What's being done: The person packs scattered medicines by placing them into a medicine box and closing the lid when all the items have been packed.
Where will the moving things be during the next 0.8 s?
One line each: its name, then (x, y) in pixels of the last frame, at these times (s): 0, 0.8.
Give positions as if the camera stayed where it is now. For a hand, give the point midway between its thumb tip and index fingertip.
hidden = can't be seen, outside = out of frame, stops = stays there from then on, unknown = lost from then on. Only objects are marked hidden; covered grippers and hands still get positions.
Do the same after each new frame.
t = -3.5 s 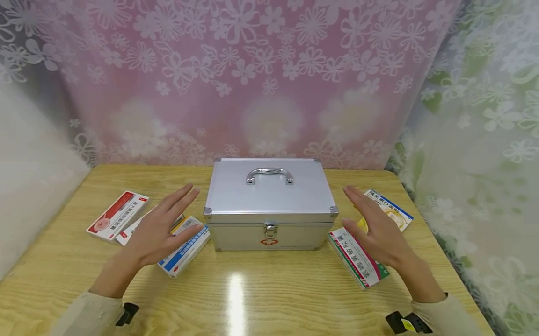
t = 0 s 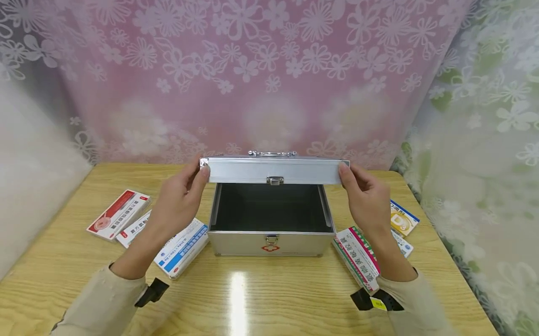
silver medicine case lid: (274, 168) (272, 147)
left hand: (211, 162) (215, 139)
right hand: (347, 166) (340, 135)

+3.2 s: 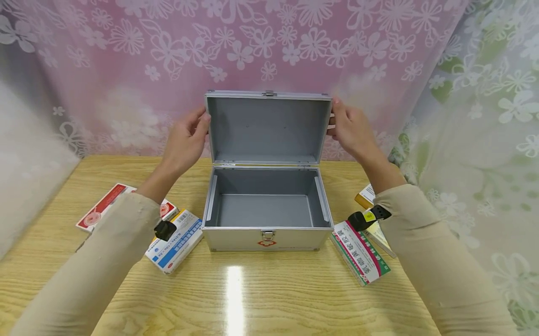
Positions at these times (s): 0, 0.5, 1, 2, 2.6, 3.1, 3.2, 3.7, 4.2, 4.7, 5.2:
left hand: (215, 111) (212, 128) (212, 153) (216, 186) (219, 183) (220, 181) (221, 182) (220, 187) stops
right hand: (335, 103) (340, 115) (348, 140) (340, 184) unknown

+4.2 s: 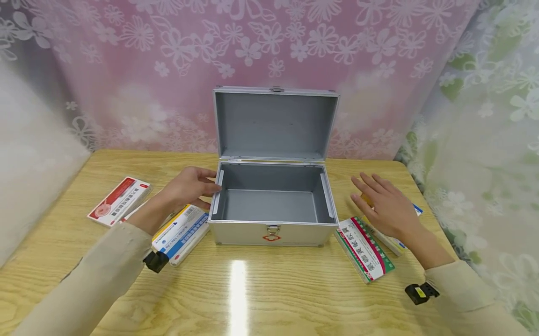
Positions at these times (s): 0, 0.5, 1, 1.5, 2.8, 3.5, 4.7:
orange, white and blue vitamin D box: (394, 205) (394, 205) (394, 205) (394, 205) (391, 201) (386, 179) (304, 185)
right hand: (358, 190) (378, 183) (380, 190) (377, 192) (384, 187) (382, 160) (303, 163)

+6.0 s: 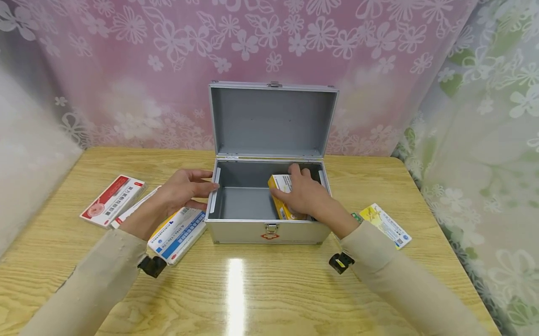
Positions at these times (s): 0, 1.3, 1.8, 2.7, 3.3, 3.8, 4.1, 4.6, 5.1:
orange, white and blue vitamin D box: (289, 197) (292, 202) (299, 203) (300, 203) stops
right hand: (287, 181) (294, 200) (297, 200) (293, 194) (311, 179) (372, 183) (378, 201) (378, 220) (378, 221)

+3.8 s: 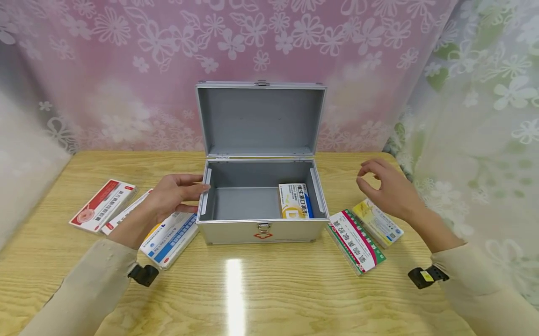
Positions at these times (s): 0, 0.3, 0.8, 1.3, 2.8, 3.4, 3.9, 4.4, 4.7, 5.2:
yellow and white medicine box: (377, 223) (377, 223) (376, 222) (373, 221) (360, 190) (327, 174) (296, 177) (284, 188) (283, 191) (287, 193)
right hand: (362, 179) (369, 197) (370, 216) (370, 217) (357, 187) (325, 168) (296, 170) (284, 180) (284, 183) (286, 186)

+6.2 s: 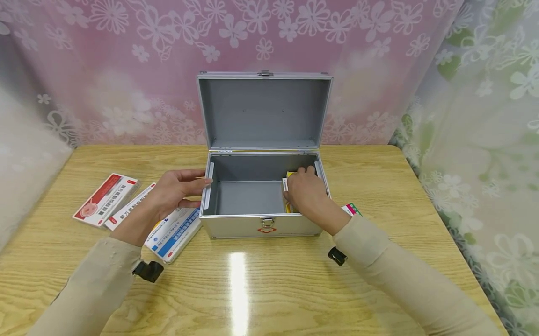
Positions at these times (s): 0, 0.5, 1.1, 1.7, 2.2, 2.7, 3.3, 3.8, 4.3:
green, red and white medicine box: (352, 214) (352, 214) (352, 214) (352, 214) (359, 236) (358, 236) (377, 213) hidden (315, 164)
right hand: (297, 191) (294, 190) (295, 174) (353, 196) (353, 229) (353, 229) (371, 201) (363, 164) (309, 152)

